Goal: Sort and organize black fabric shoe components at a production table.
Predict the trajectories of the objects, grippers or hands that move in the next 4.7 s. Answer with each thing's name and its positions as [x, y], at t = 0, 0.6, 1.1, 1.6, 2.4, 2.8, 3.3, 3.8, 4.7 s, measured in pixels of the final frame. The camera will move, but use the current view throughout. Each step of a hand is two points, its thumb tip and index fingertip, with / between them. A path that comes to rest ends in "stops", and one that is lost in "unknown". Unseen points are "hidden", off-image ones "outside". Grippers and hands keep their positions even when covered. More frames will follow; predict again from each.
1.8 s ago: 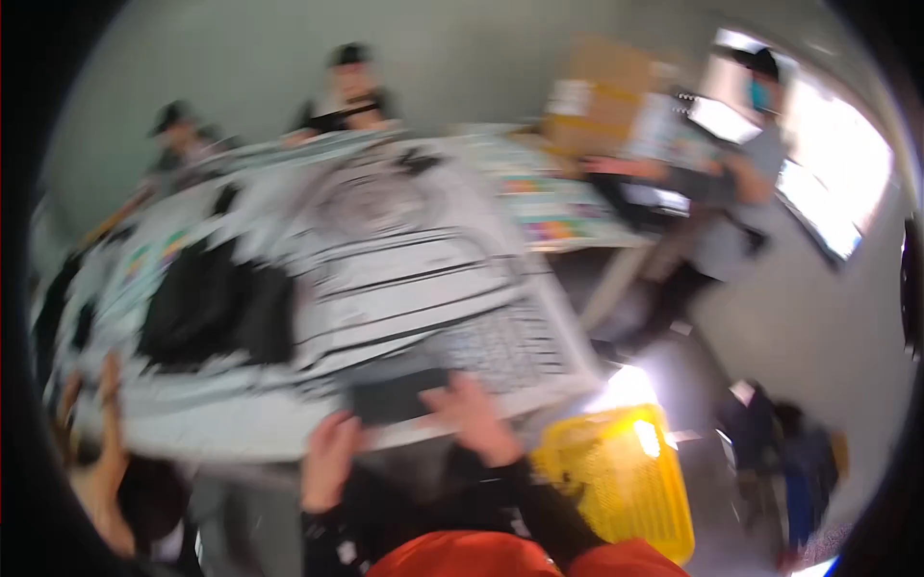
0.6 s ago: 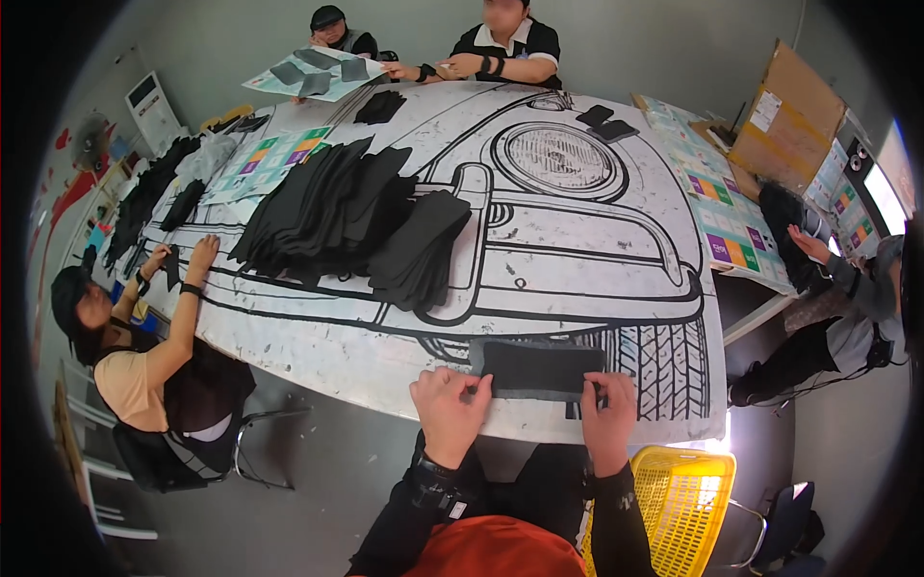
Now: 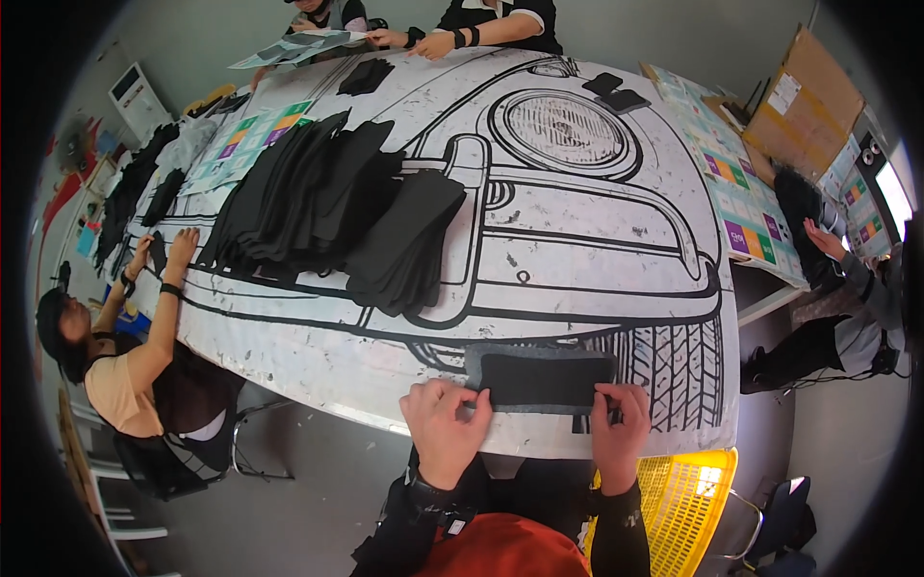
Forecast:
black fabric piece with gray border: [543, 379] [541, 380] [540, 379] [539, 379] [539, 380] [558, 381] [575, 371] [535, 383] [537, 377]
left hand: [482, 395]/[473, 400] [480, 394]/[470, 401] [479, 394]/[469, 401] [479, 394]/[468, 402] [479, 393]/[464, 401] [462, 393]/[446, 378] [467, 390]/[452, 366] [471, 393]/[461, 382] [475, 390]/[466, 379]

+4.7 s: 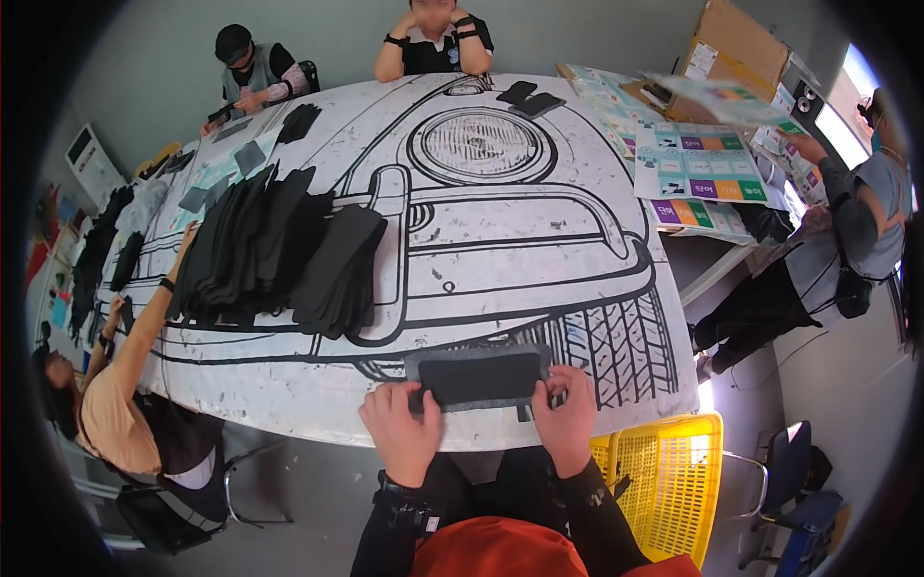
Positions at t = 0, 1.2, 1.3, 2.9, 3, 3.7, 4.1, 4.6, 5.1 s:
black fabric piece with gray border: [479, 376] [475, 379] [475, 377] [471, 408] [468, 408] [475, 409] [473, 405] [474, 404] [498, 419]
left hand: [426, 397]/[416, 388] [424, 396]/[414, 385] [423, 395]/[413, 385] [465, 453]/[457, 415] [464, 456]/[457, 417] [475, 453]/[468, 416] [467, 450]/[468, 416] [456, 441]/[464, 410] [482, 465]/[484, 438]
right hand: [542, 386]/[554, 373] [542, 385]/[550, 374] [540, 386]/[549, 375] [477, 471]/[483, 435] [472, 472]/[478, 435] [488, 453]/[492, 405] [490, 441]/[499, 397] [492, 441]/[499, 401] [503, 441]/[502, 432]

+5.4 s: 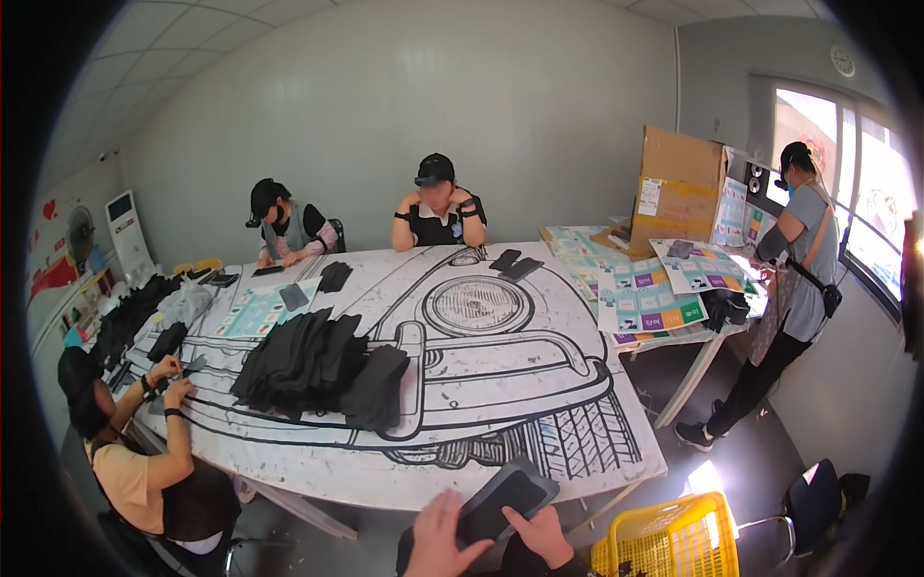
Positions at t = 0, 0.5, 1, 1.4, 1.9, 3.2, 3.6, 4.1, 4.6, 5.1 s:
black fabric piece with gray border: [504, 502] [486, 482] [478, 457] [481, 446] [394, 430] [289, 455] stops
left hand: [484, 538]/[455, 495] [445, 511]/[444, 502] [443, 476]/[436, 470] [445, 465]/[439, 457] [362, 465]/[358, 455] [428, 463]/[425, 459] [426, 463]/[426, 462] [462, 479]/[462, 452] [428, 460]/[420, 454] [427, 461]/[420, 460]
right hand: [506, 509]/[509, 498] [494, 483]/[493, 470] [505, 458]/[508, 463] [530, 452]/[525, 452] [531, 448]/[523, 451] [509, 462]/[503, 463] [507, 471]/[507, 449] [484, 487]/[471, 459] [485, 482]/[484, 481] [488, 483]/[485, 483]

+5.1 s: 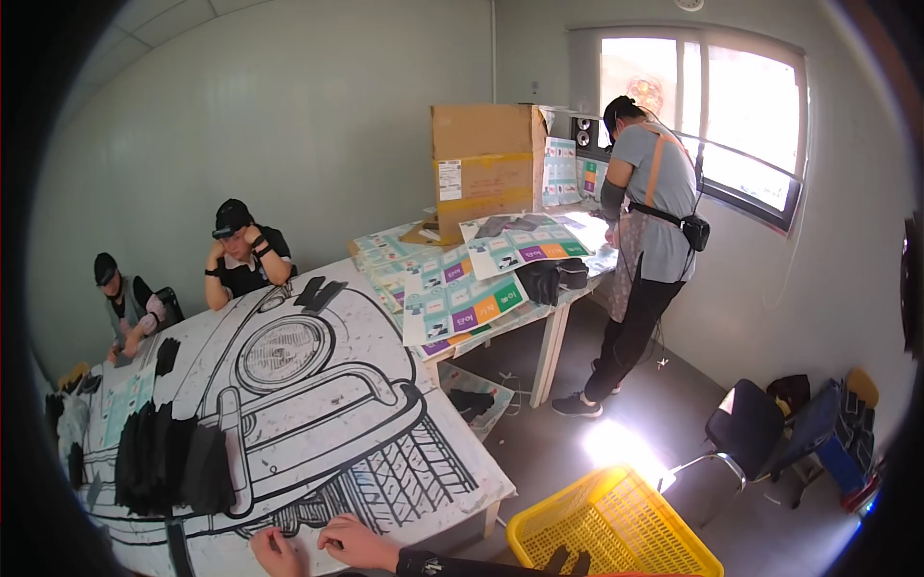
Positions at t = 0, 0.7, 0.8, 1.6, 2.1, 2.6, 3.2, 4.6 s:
left hand: [278, 531]/[275, 530] [279, 533]/[279, 534] [282, 532]/[282, 533] [282, 527]/[287, 526] [284, 525]/[287, 522] [292, 525]/[295, 521] [282, 525]/[284, 526] [293, 522]/[294, 520]
right hand: [328, 545]/[326, 546] [332, 546]/[328, 546] [333, 544]/[328, 542] [352, 526]/[347, 524] [352, 514]/[347, 514] [357, 517]/[352, 518] [339, 520]/[335, 523] [349, 519]/[344, 520]

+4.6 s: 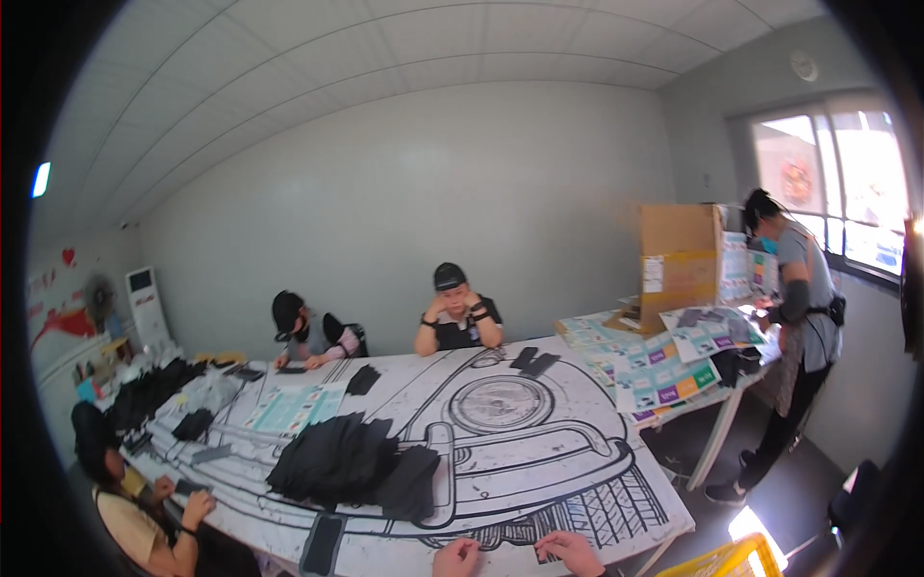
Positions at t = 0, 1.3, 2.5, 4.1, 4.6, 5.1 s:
right hand: [546, 544]/[539, 545] [557, 533]/[551, 534] [542, 547]/[536, 548] [560, 546]/[554, 545] [532, 516]/[521, 520] [516, 521]/[507, 516]

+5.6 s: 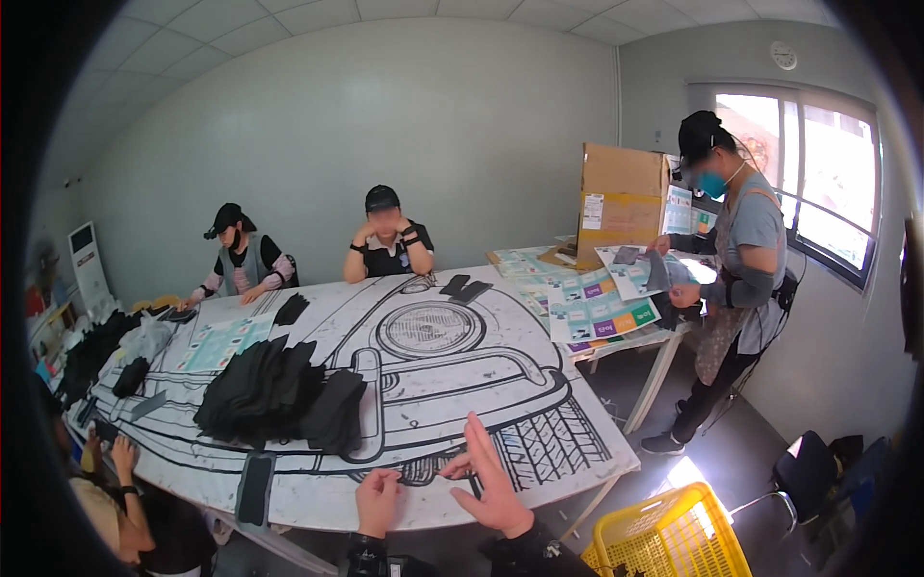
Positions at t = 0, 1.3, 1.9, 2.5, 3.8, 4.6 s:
left hand: [391, 475]/[396, 476] [394, 472]/[399, 473] [397, 473]/[402, 472] [358, 465]/[410, 487] [403, 469]/[411, 483] [396, 466]/[404, 482]
right hand: [458, 486]/[468, 422] [494, 476]/[484, 473] [504, 474]/[493, 472] [577, 459]/[547, 463] [507, 460]/[500, 470] [500, 462]/[494, 471]

